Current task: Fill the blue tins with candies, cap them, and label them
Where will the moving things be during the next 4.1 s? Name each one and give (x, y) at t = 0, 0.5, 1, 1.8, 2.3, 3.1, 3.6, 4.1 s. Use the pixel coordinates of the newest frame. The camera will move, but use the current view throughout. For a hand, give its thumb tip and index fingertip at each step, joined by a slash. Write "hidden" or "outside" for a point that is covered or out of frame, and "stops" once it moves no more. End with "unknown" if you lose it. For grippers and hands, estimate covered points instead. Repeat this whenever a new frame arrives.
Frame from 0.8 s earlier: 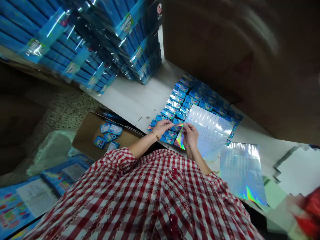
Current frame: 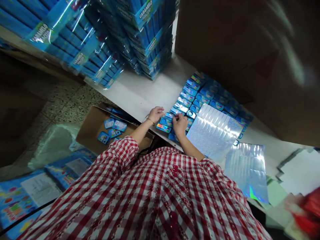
holographic sticker sheet: (214, 132) (214, 132) (210, 134) (209, 133) (210, 132) (210, 134) (206, 136) (207, 136)
left hand: (165, 114)/(164, 111) (165, 108)/(166, 105) (208, 136)/(215, 126) (209, 136)/(214, 125) (209, 136)/(214, 125) (216, 132)/(218, 119) (221, 119)/(218, 119) (224, 117)/(220, 117)
right hand: (175, 117)/(174, 116) (185, 124)/(180, 117) (229, 122)/(227, 118) (230, 121)/(227, 120) (229, 122)/(225, 120) (230, 120)/(228, 118) (227, 124)/(223, 121) (228, 127)/(225, 121)

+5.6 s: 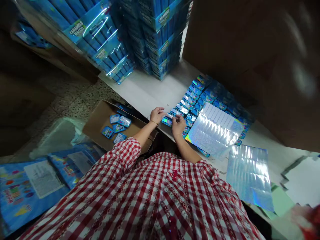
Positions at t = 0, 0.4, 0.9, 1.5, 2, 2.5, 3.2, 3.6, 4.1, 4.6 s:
holographic sticker strip: hidden hidden hidden hidden hidden (217, 128) (165, 125) (175, 132) stops
left hand: (166, 113)/(164, 110) (165, 113)/(163, 110) (164, 113)/(164, 111) (215, 135)/(222, 126) (216, 137)/(221, 127) (212, 120)/(213, 122) (163, 124)/(162, 120) (172, 130)/(173, 127) (173, 129)/(173, 126) (170, 129)/(171, 126)

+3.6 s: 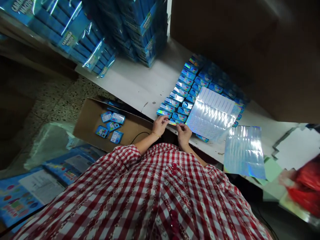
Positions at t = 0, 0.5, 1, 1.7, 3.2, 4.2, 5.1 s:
row of blue tins: (170, 104) (170, 104) (170, 104) (170, 106) (155, 99) (152, 98) (152, 98)
row of blue tins: (182, 85) (182, 85) (182, 85) (183, 85) (157, 73) stops
small group of blue tins: (191, 67) (191, 67) (191, 67) (191, 67) (188, 66) (173, 62) (173, 62)
left hand: (169, 121)/(170, 118) (170, 120)/(170, 116) (166, 120)/(167, 117) (174, 108)/(176, 99) (167, 101)/(172, 95) (179, 110)/(178, 106) (210, 120)/(215, 111)
right hand: (178, 124)/(178, 125) (178, 123)/(178, 123) (180, 127)/(178, 122) (178, 84)/(186, 73) (182, 73)/(184, 57) (231, 117)/(228, 114) (236, 110)/(233, 106)

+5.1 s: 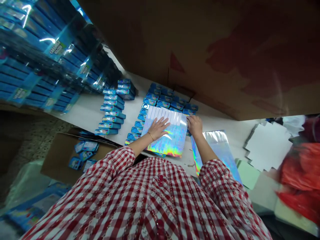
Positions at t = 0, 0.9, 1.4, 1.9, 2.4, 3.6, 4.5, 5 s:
left hand: (167, 133)/(169, 124) (168, 133)/(171, 124) (169, 133)/(171, 124) (168, 133)/(171, 124) (169, 132)/(171, 124) (169, 133)/(171, 124) (184, 117)/(182, 120) (186, 118)/(185, 121)

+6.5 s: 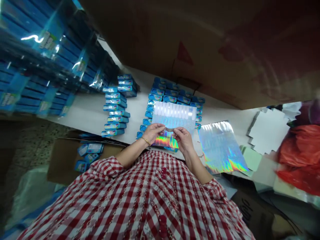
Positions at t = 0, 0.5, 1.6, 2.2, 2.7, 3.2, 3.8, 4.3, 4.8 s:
holographic sticker sheet: (173, 122) (173, 122) (172, 123) (176, 126) (177, 138) (174, 145) (190, 126) (192, 121) (188, 120)
holographic sticker strip: (169, 129) (141, 136) hidden hidden hidden hidden hidden hidden hidden
left hand: (166, 127)/(165, 126) (137, 135)/(135, 131) (146, 122)/(147, 118) (158, 119)/(151, 107) (157, 123)/(158, 117) (157, 131)/(158, 132) (175, 111)/(172, 115) (171, 113)/(170, 114) (161, 109)/(162, 110)
right hand: (175, 129)/(177, 130) (146, 136)/(148, 138) (179, 127)/(181, 120) (196, 121)/(202, 113) (204, 131)/(205, 124) (183, 134)/(180, 130) (203, 111)/(201, 109) (173, 117)/(170, 115) (172, 122)/(173, 124)

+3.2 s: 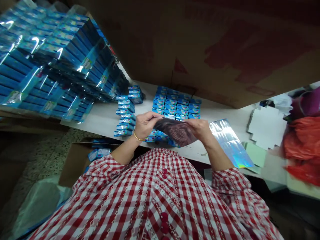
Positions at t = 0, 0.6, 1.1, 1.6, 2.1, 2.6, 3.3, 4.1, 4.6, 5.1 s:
holographic sticker sheet: (176, 131) (189, 121) (191, 117) (187, 116) (184, 118) (184, 118) (186, 118) (191, 119) (190, 119) (188, 119)
holographic sticker strip: hidden hidden hidden (171, 117) (148, 128) (149, 127) hidden hidden hidden hidden
holographic sticker strip: hidden hidden hidden hidden hidden hidden hidden hidden (175, 121) (163, 117)
left hand: (162, 117)/(163, 118) (175, 109)/(173, 113) (172, 112)/(172, 113) (164, 109)/(165, 110) (145, 127)/(143, 123) (146, 126)/(144, 122) (164, 116)/(164, 113) (175, 116)/(173, 119) (170, 115)/(171, 115) (152, 112)/(161, 116)
right hand: (183, 124)/(181, 122) (198, 107)/(197, 107) (174, 116)/(171, 115) (173, 116)/(174, 118) (151, 126)/(153, 129) (154, 125)/(155, 128) (172, 112)/(170, 109) (176, 118)/(173, 116) (179, 117)/(179, 119) (162, 115)/(164, 118)

